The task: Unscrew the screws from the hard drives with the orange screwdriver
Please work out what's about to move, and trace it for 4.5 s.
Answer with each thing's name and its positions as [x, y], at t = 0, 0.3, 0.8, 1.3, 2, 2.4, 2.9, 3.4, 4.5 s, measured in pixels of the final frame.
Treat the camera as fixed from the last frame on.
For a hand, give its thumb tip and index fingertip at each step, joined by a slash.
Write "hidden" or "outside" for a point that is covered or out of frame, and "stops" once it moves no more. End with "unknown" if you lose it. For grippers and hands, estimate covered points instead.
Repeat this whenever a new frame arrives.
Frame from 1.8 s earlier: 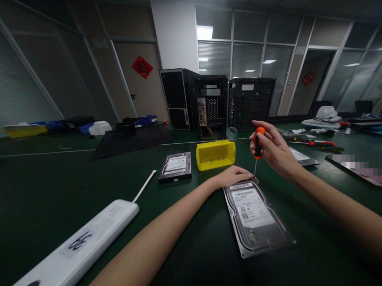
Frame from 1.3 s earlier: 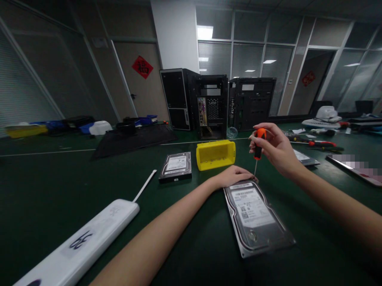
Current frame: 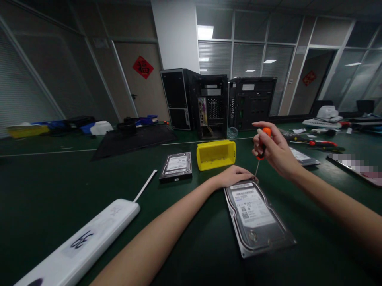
right hand: [260, 134]/[256, 127] [263, 132]/[256, 131] [260, 136]/[261, 132] [258, 135]/[258, 133] [259, 137]/[264, 132] [270, 130]/[264, 131] [263, 134]/[268, 132] [265, 134]/[263, 133] [256, 140]/[251, 136]

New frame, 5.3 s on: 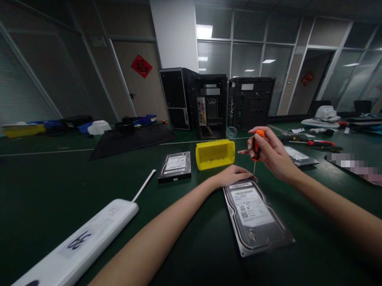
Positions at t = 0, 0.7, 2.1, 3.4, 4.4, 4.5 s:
right hand: [258, 139]/[252, 134] [257, 137]/[251, 129] [262, 133]/[261, 130] [258, 136]/[255, 134] stops

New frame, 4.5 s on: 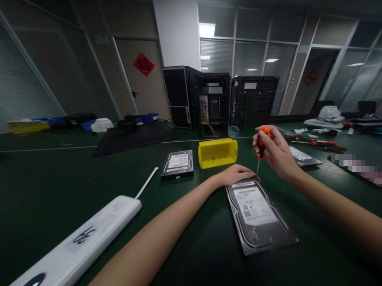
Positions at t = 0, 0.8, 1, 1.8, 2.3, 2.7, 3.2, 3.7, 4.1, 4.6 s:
right hand: [262, 136]/[258, 132] [260, 137]/[259, 133] [259, 138]/[259, 134] [261, 134]/[259, 136] [270, 129]/[259, 129] [264, 132]/[259, 135] [265, 132]/[270, 132] [271, 126]/[263, 132] [262, 129]/[263, 133] [264, 129]/[266, 131]

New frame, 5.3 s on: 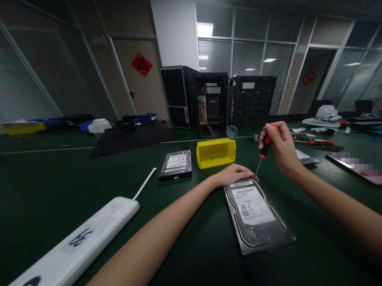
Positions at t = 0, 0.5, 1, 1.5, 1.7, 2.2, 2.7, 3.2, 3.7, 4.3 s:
left hand: [254, 175]/[257, 180] [253, 174]/[257, 179] [239, 159]/[243, 165] [222, 156]/[223, 153] [222, 155]/[222, 149] [222, 153]/[222, 152] [222, 150]/[224, 148] [225, 155]/[228, 152] [254, 183]/[260, 174] [271, 195]/[276, 190]
right hand: [269, 128]/[267, 131] [262, 131]/[265, 133] [262, 138]/[265, 134] [270, 142]/[271, 132] [266, 145]/[269, 132] [266, 144]/[269, 132] [266, 145]/[268, 133] [265, 146]/[267, 133] [268, 142]/[270, 130] [270, 142]/[272, 130]

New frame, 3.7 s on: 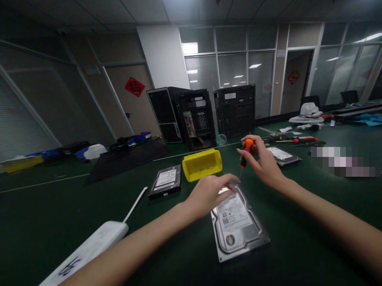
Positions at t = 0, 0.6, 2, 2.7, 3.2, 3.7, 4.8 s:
orange and black screwdriver: [244, 160] [245, 160] [244, 161] [254, 158] [248, 170] stops
left hand: [234, 193]/[240, 183] [250, 204]/[255, 198] [248, 212]/[257, 208] [247, 213]/[257, 204] [247, 214]/[256, 206] stops
right hand: [241, 153]/[243, 142] [242, 153]/[244, 141] [242, 154]/[244, 142] [252, 143]/[251, 131] [240, 159]/[237, 146] [238, 161]/[236, 151] [246, 149]/[237, 147]

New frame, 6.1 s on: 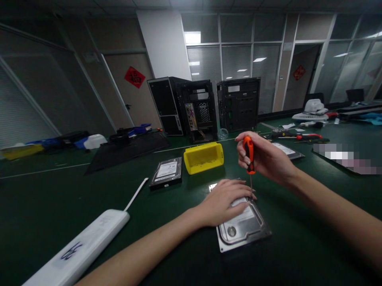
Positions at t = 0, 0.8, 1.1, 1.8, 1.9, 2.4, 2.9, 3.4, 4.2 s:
right hand: [251, 136]/[239, 140] [250, 140]/[240, 149] [244, 146]/[244, 147] [249, 138]/[241, 149] [249, 139]/[243, 148] [246, 143]/[240, 140] [248, 141]/[242, 144] [250, 137]/[244, 141] [248, 143]/[248, 140]

